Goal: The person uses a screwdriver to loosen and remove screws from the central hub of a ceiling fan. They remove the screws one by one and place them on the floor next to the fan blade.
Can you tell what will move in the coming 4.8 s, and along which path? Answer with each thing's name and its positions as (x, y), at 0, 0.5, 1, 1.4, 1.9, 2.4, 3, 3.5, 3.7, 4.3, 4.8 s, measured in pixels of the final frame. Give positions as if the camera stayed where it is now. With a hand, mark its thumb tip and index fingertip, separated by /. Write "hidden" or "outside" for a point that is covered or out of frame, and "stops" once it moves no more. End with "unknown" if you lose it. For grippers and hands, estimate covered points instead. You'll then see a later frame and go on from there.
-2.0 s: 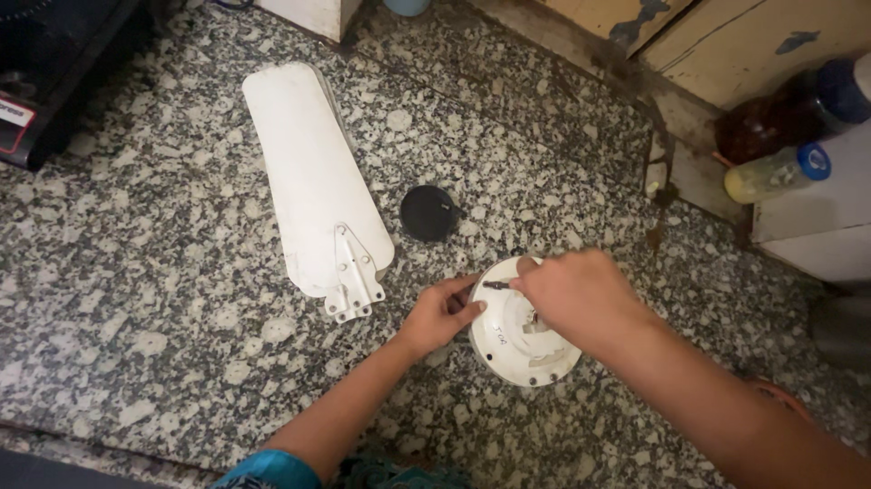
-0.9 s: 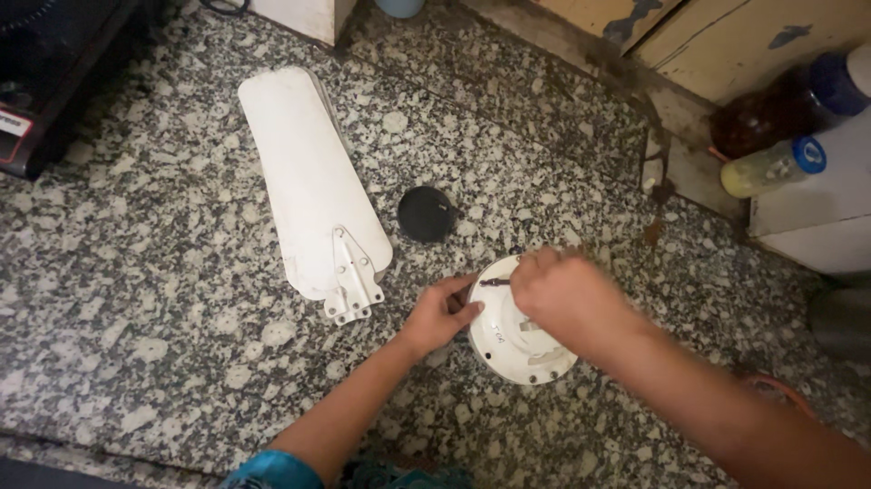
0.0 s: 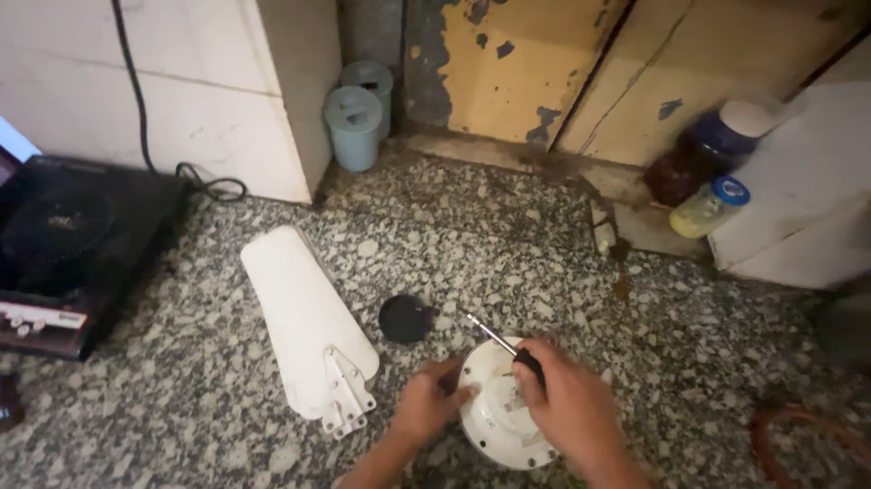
black-handled screwdriver: (512, 350) (513, 356) (511, 359) (519, 360) (521, 360) (522, 398) (550, 401) (546, 395) (544, 397) (542, 404) (543, 415)
left hand: (466, 388)/(454, 362) (429, 307)/(417, 300) (420, 304)/(421, 306) (423, 304)/(422, 301) (471, 363)/(472, 356) (489, 418)/(495, 406) (463, 398)/(463, 398) (459, 404)/(459, 403) stops
right hand: (518, 368)/(527, 353) (517, 368)/(518, 354) (515, 369)/(517, 358) (525, 374)/(528, 356) (508, 384)/(510, 365) (509, 424)/(510, 418) (535, 422)/(534, 414) (534, 418)/(532, 411) (529, 418)/(529, 410) (532, 419)/(527, 413) (549, 436)/(546, 414)

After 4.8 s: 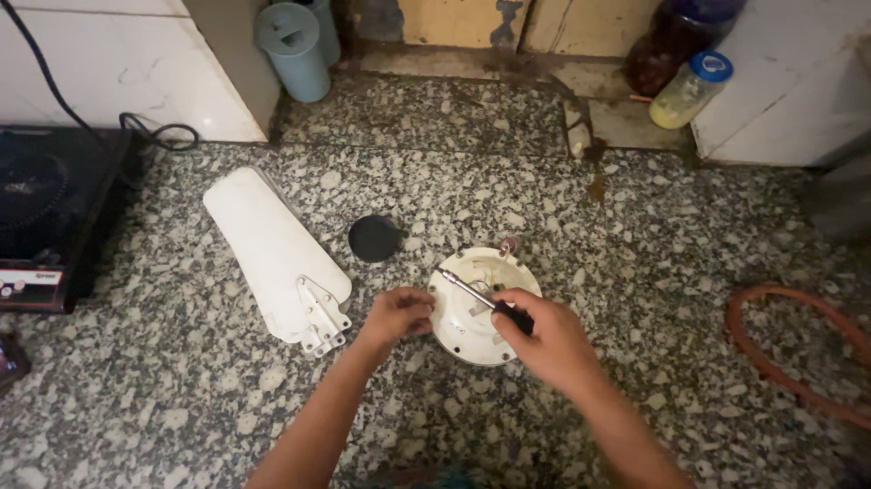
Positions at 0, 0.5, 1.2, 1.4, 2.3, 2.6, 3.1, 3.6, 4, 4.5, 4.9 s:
black-handled screwdriver: (490, 303) (465, 309) (451, 309) (448, 309) (433, 306) (424, 304) (425, 300) (425, 302) (431, 295) (423, 294) (419, 290)
left hand: (427, 310)/(431, 303) (434, 329)/(434, 300) (438, 321)/(435, 304) (437, 320)/(436, 307) (439, 321)/(435, 307) (439, 320)/(434, 309) (440, 322)/(437, 311) (427, 315)/(434, 304) (427, 310)/(432, 300) (427, 309)/(430, 299) (441, 314)/(429, 285)
right hand: (495, 321)/(495, 303) (481, 322)/(478, 302) (465, 321)/(469, 307) (459, 321)/(464, 307) (459, 301)/(439, 285) (431, 307)/(437, 285) (447, 296)/(428, 271) (451, 301)/(436, 284) (452, 301)/(446, 277) (424, 303)/(437, 279) (406, 310)/(448, 297)

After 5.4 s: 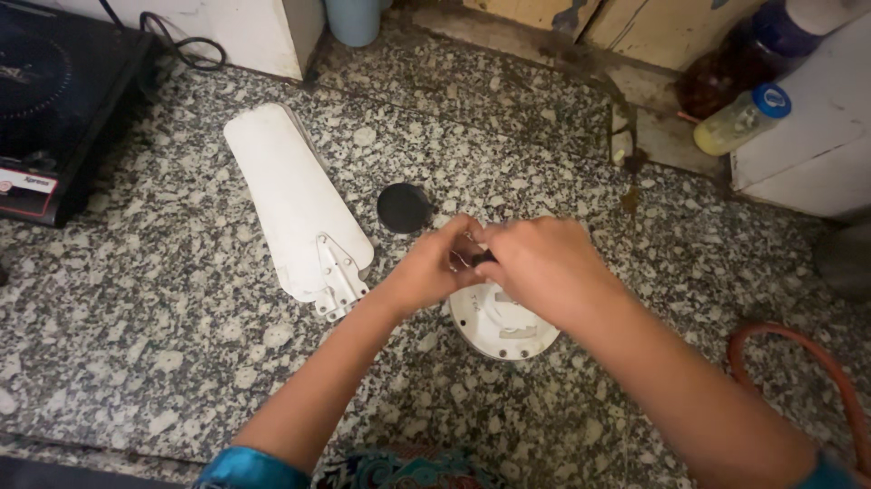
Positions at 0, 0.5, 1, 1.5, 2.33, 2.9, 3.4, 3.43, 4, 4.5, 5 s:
black-handled screwdriver: (483, 257) (489, 254) (488, 256) (483, 248) (487, 248) (489, 249) (483, 253) (481, 256) (481, 250) (472, 259) (471, 270)
left hand: (485, 277)/(478, 242) (480, 283)/(477, 258) (482, 279)/(483, 251) (478, 279)/(483, 239) (480, 277)/(474, 250) (487, 288)/(479, 250) (482, 273)/(476, 249) (482, 275)/(479, 250) (481, 278)/(475, 246) (481, 280)/(480, 246) (471, 304)/(466, 280)
right hand: (484, 276)/(491, 250) (482, 279)/(518, 263) (481, 281)/(486, 246) (488, 268)/(494, 246) (485, 275)/(498, 245) (484, 275)/(502, 248) (478, 272)/(487, 242) (484, 271)/(482, 241) (479, 274)/(502, 245) (480, 284)/(475, 243) (508, 283)/(508, 278)

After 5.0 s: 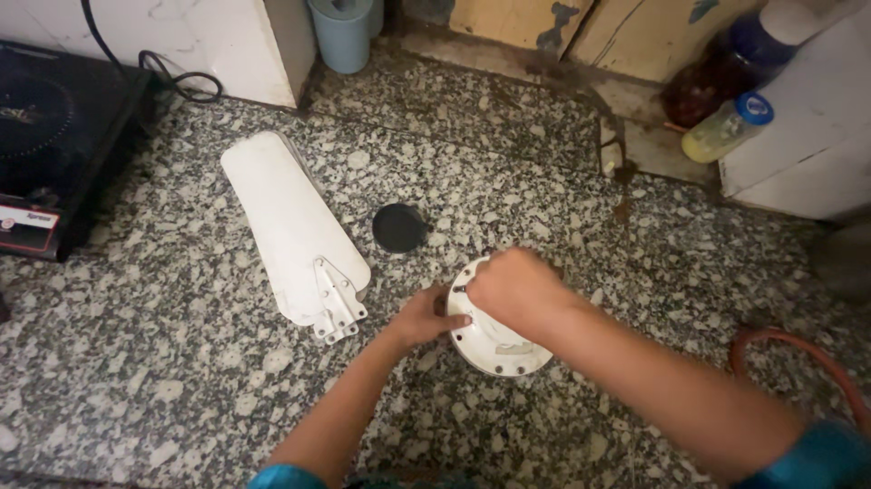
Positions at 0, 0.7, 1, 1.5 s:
black-handled screwdriver: (465, 289) (485, 294) (445, 302) (427, 307)
left hand: (469, 323)/(464, 298) (469, 321)/(458, 297) (451, 313)/(447, 296) (416, 298)/(412, 278)
right hand: (502, 300)/(502, 295) (488, 304)/(485, 299) (459, 318)/(442, 292) (420, 341)/(426, 293)

